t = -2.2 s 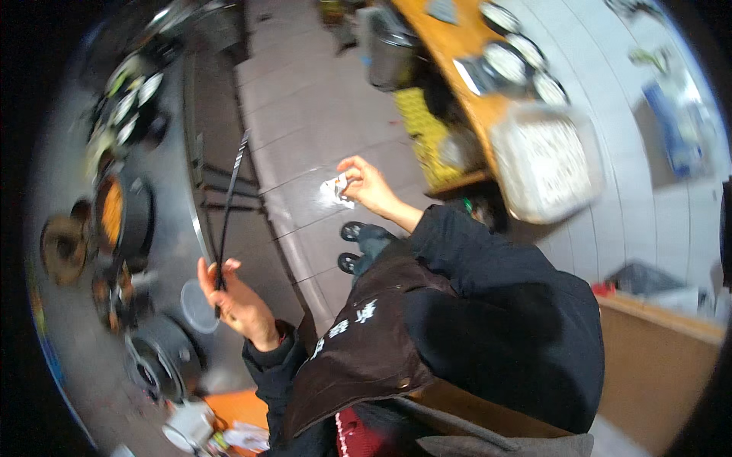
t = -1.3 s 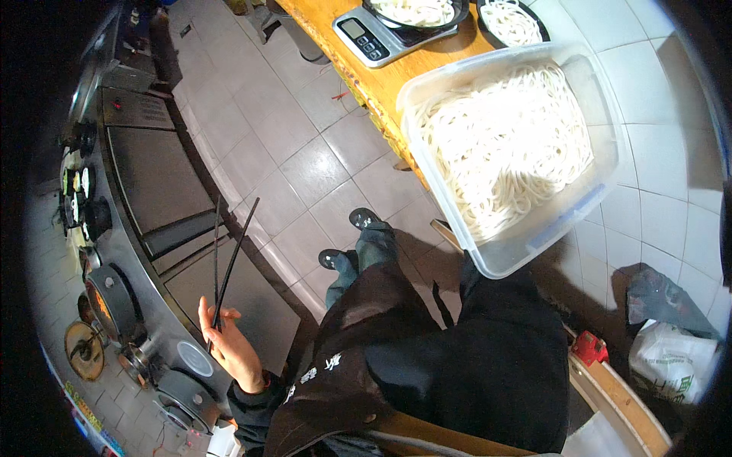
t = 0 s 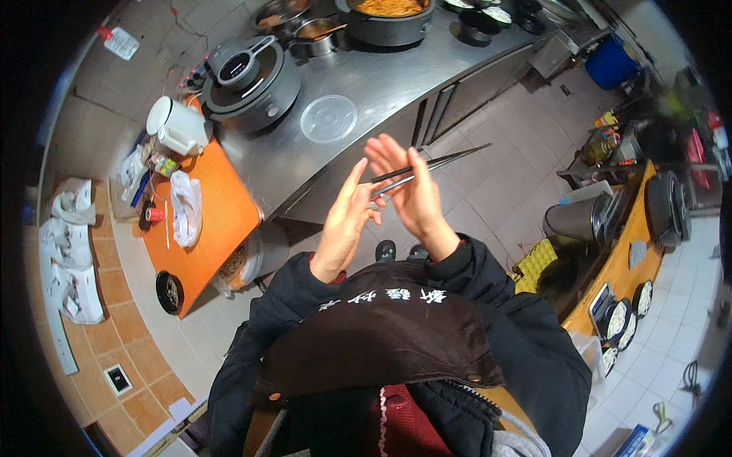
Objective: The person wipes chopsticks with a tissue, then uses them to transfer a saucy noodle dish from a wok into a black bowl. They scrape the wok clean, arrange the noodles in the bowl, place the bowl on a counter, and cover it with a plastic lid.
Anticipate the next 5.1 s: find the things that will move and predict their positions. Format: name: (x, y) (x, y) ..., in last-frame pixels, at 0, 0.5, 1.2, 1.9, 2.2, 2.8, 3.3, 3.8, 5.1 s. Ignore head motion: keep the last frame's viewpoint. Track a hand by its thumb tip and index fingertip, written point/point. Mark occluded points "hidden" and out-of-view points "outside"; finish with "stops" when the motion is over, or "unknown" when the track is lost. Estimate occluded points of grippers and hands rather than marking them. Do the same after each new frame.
black chopsticks: (426, 166) (429, 141) (336, 124) (274, 132) (271, 139) (267, 143) (266, 146) (178, 162) (350, 110)
white tissue: hidden hidden hidden hidden hidden hidden (125, 169) (147, 156) (294, 144)
left hand: (359, 188)/(367, 165) (292, 176)/(338, 156) (159, 218)/(155, 216) (142, 171)/(139, 173) (126, 168)/(126, 169) (127, 166)/(128, 168) (120, 171)/(120, 174) (144, 165)/(146, 158) (214, 140)/(260, 128)
right hand: (415, 150)/(382, 137) (419, 128)/(384, 128) (323, 125)/(311, 133) (271, 131)/(270, 137) (270, 134)/(267, 142) (265, 138)/(263, 146) (263, 141)/(262, 149) (170, 143)/(181, 136) (307, 124)/(297, 126)

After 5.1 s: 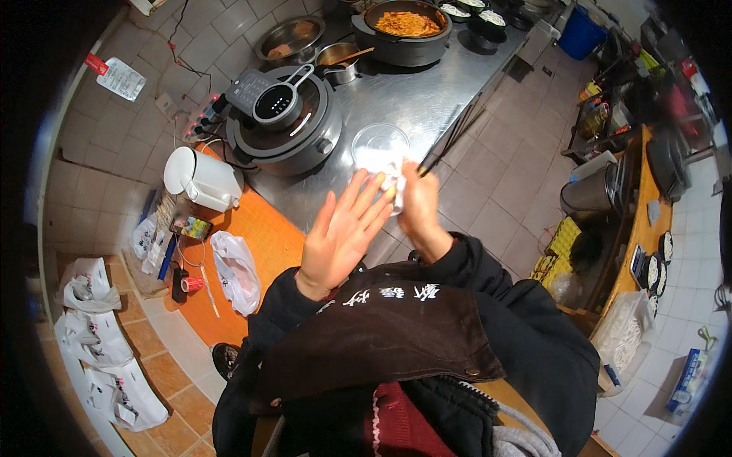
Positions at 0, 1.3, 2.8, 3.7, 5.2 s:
black chopsticks: (450, 143) (388, 176) (325, 162) (341, 150) (341, 187)
white tissue: (392, 183) (350, 187) (337, 186) (329, 183) (344, 177)
left hand: (326, 192)/(368, 170) (340, 204)/(345, 189) (333, 184)/(333, 167) (322, 181)/(322, 161) (337, 179)/(344, 164)
right hand: (405, 160)/(391, 163) (370, 177)/(348, 188) (357, 209)/(356, 223) (371, 201)/(367, 209) (386, 219)/(393, 245)

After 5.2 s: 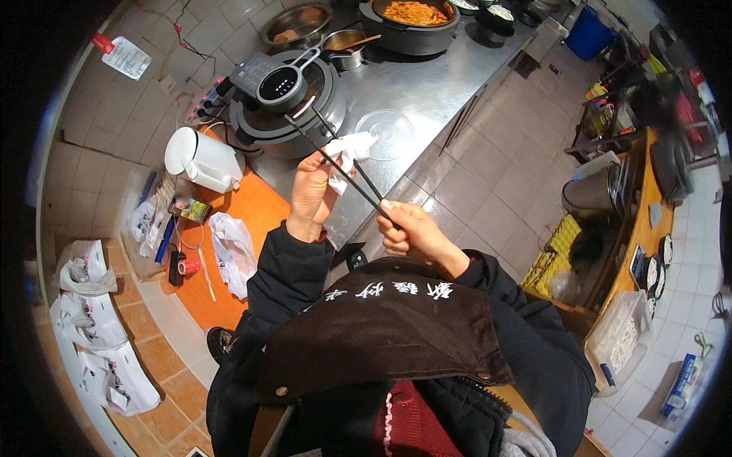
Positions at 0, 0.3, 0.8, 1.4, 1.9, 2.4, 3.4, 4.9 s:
black chopsticks: (343, 167) (373, 161) (491, 138) (509, 186) (529, 244) (501, 258) (556, 268) (408, 32)
white tissue: (347, 157) (360, 152) (415, 171) (474, 213) (487, 270) (482, 284) hidden hidden
left hand: (339, 159)/(348, 144) (353, 157)/(360, 141) (407, 166)/(417, 151) (462, 212)/(467, 209) (480, 273)/(487, 271) (488, 270)/(501, 270) (549, 274)/(554, 270) (387, 30)/(388, 33)
right hand: (388, 201)/(394, 227) (407, 199)/(406, 224) (486, 185)/(480, 208) (484, 238)/(464, 242) (498, 274)/(480, 275) (475, 290)/(470, 292) (531, 352)/(534, 350) outside

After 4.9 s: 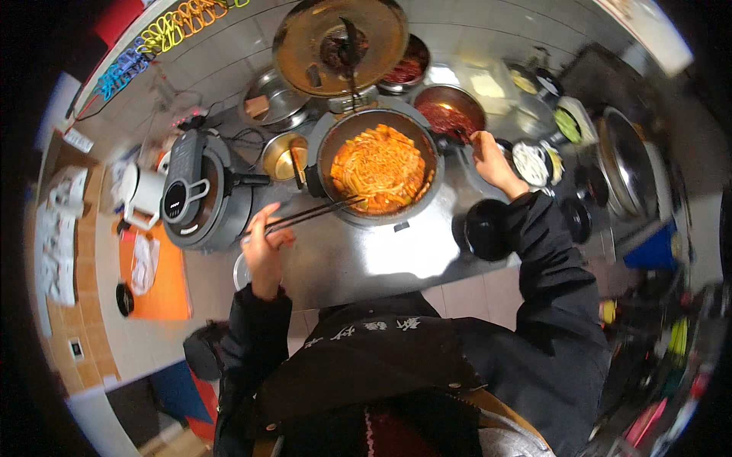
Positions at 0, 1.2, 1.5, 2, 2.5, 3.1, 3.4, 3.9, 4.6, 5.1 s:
black chopsticks: (303, 216) (339, 207) (341, 212) (321, 202) (350, 200) (333, 201) (301, 197) (309, 170) (334, 145) (400, 185)
black wok: (377, 165) (399, 181) (399, 209) (394, 219) (398, 218) (397, 216) (396, 216) (394, 218) (390, 214) (450, 262)
left hand: (259, 215)/(275, 207) (294, 176)/(305, 184) (298, 178)/(311, 182) (292, 199)/(302, 194) (348, 191)/(356, 190) (297, 195)/(310, 194) (268, 189)/(276, 187) (287, 150)/(301, 153) (324, 118)/(336, 129) (400, 154)/(401, 172)
right hand: (473, 153)/(473, 138) (485, 192)/(482, 187) (474, 249)/(476, 241) (441, 293)/(446, 290) (428, 291)/(438, 307) (418, 290)/(434, 295) (421, 291)/(434, 299) (423, 290)/(439, 299) (425, 287)/(435, 277) (480, 318)/(484, 304)

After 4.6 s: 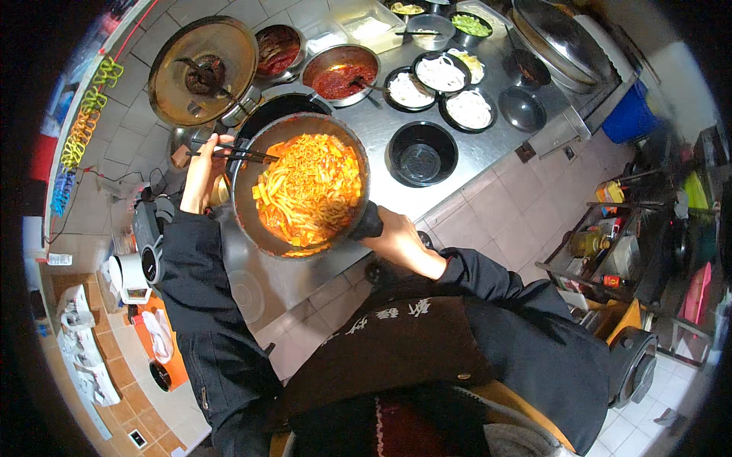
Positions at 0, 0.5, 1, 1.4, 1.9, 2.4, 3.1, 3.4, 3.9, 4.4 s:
black chopsticks: (234, 153) (293, 155) (326, 167) (330, 170) (315, 154) (329, 138) (337, 153) (333, 152) (339, 144) (347, 138)
black wok: (301, 185) (371, 201) (417, 193) (420, 201) (413, 206) (407, 206) (404, 202) (402, 201) (408, 196) (412, 188)
left hand: (214, 137)/(230, 140) (276, 130)/(290, 143) (304, 147)/(321, 158) (310, 151)/(324, 161) (308, 134)/(316, 144) (304, 114)/(313, 127) (313, 140)/(319, 148) (313, 141)/(318, 147) (324, 130)/(332, 140) (332, 122)/(339, 133)
right hand: (369, 238)/(378, 223) (441, 246)/(441, 229) (485, 226)/(481, 211) (494, 233)/(484, 218) (490, 236)/(481, 222) (486, 238)/(477, 224) (483, 230)/(474, 219) (482, 231)/(473, 224) (481, 235)/(468, 215) (481, 230)/(474, 225)

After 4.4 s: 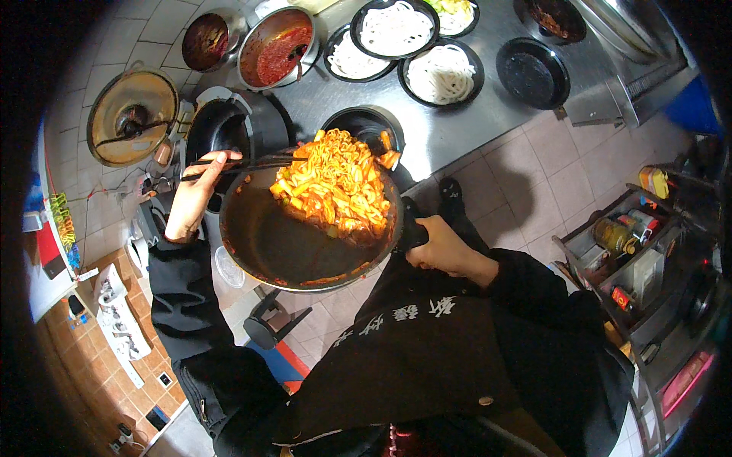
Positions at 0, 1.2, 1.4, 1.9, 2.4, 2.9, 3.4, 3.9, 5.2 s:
black chopsticks: (245, 165) (247, 116) (259, 107) (311, 41) (339, 19) (323, 8) (344, 168) (347, 131) (345, 66)
black wok: (311, 217) (314, 197) (313, 195) (316, 167) (330, 155) (270, 178) (274, 185) (258, 207) (265, 193)
left hand: (222, 157)/(237, 159) (252, 102)/(250, 123) (261, 88)/(254, 112) (333, 18)/(306, 43) (368, 2)/(322, 28) outside/(291, 8) (343, 178)/(344, 173) (360, 144)/(353, 144) (358, 63)/(346, 65)
right hand: (407, 259)/(404, 249) (408, 241)/(411, 235) (400, 243)/(403, 238) (362, 261)/(360, 254) stops

